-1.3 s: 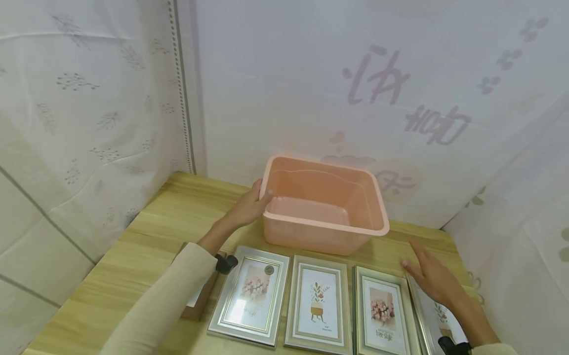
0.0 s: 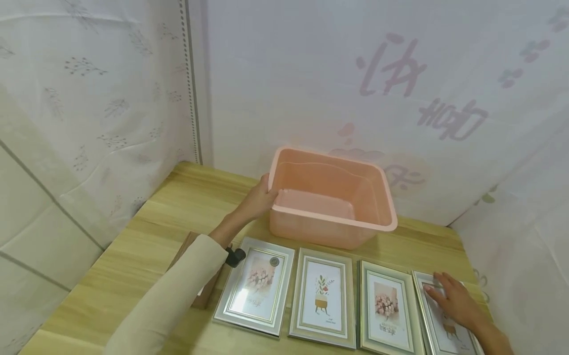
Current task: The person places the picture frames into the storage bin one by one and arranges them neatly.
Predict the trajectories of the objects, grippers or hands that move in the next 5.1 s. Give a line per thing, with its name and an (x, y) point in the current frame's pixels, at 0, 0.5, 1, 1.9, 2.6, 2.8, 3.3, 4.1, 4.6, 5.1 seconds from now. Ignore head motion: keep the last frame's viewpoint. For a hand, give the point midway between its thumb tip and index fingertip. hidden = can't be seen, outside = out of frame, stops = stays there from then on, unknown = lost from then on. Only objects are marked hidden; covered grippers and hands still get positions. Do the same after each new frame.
white picture frame with potted plant print: (447, 319) (447, 319) (445, 315) (449, 316) (458, 311) (458, 308) (464, 274) (470, 209) (443, 181) (403, 176)
right hand: (427, 281) (434, 283) (449, 288) (460, 288) (464, 268) (465, 266) (495, 239) (528, 187) (499, 159) (446, 157)

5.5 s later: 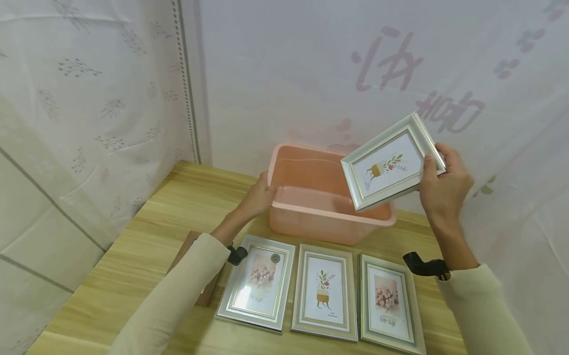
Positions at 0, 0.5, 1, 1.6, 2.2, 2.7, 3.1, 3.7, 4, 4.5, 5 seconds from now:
white picture frame with potted plant print: (390, 164) (377, 182) (373, 190) (372, 197) stops
right hand: (428, 148) (406, 168) (395, 178) (390, 188) (386, 194) (386, 196) (382, 189) (385, 188) (399, 200) (380, 236) (372, 264)

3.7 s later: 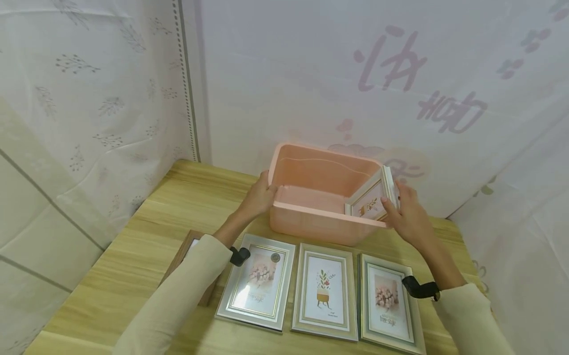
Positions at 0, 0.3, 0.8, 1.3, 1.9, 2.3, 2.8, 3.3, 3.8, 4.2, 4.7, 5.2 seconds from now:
gold and blue picture frame with pink bouquet print: (388, 302) (388, 302) (388, 302) (388, 302) (389, 302) (395, 300) (401, 300) (407, 298) (417, 267) (410, 233) (405, 198) (404, 179)
right hand: (387, 188) (401, 201) (381, 237) (373, 264) (387, 272) (394, 268) (403, 271) (413, 266) (440, 229) (448, 203) (453, 173) (451, 158)

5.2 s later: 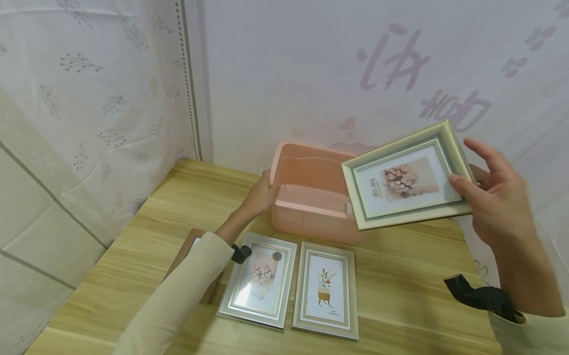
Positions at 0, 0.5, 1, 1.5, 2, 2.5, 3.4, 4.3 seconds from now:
gold and blue picture frame with pink bouquet print: (405, 177) (394, 164) (380, 167) (365, 176) (356, 187) (360, 196) stops
right hand: (453, 157) (434, 149) (415, 148) (392, 157) (376, 170) (370, 181) (364, 178) (365, 184)

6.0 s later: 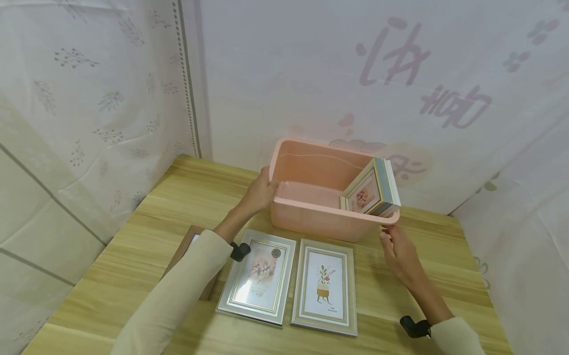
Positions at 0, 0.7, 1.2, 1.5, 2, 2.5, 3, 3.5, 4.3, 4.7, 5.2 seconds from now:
beige picture frame with potted plant print: (325, 285) (325, 285) (325, 285) (324, 286) (325, 287) (330, 289) (333, 293) (334, 273) (331, 216) (329, 193) (329, 172)
right hand: (377, 229) (341, 251) (331, 255) (332, 252) (336, 254) (337, 258) (343, 265) (350, 245) (363, 193) (362, 178) (361, 162)

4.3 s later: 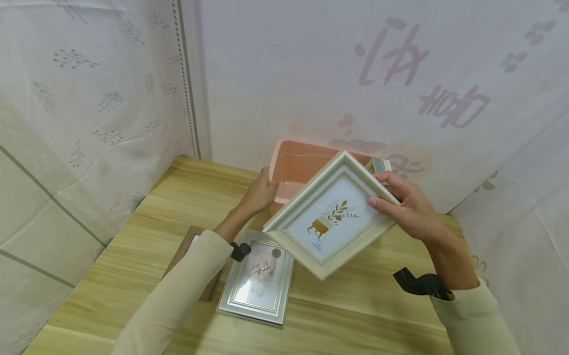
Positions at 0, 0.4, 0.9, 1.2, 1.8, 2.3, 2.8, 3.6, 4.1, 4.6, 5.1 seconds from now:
beige picture frame with potted plant print: (332, 215) (330, 192) (329, 172) (332, 162) (325, 168) (323, 180) (323, 186) (341, 187) (349, 187) (353, 188) (354, 188)
right hand: (363, 192) (362, 177) (360, 162) (365, 157) (350, 166) (339, 177) (336, 181) (353, 174) (350, 177) (352, 184) (350, 180)

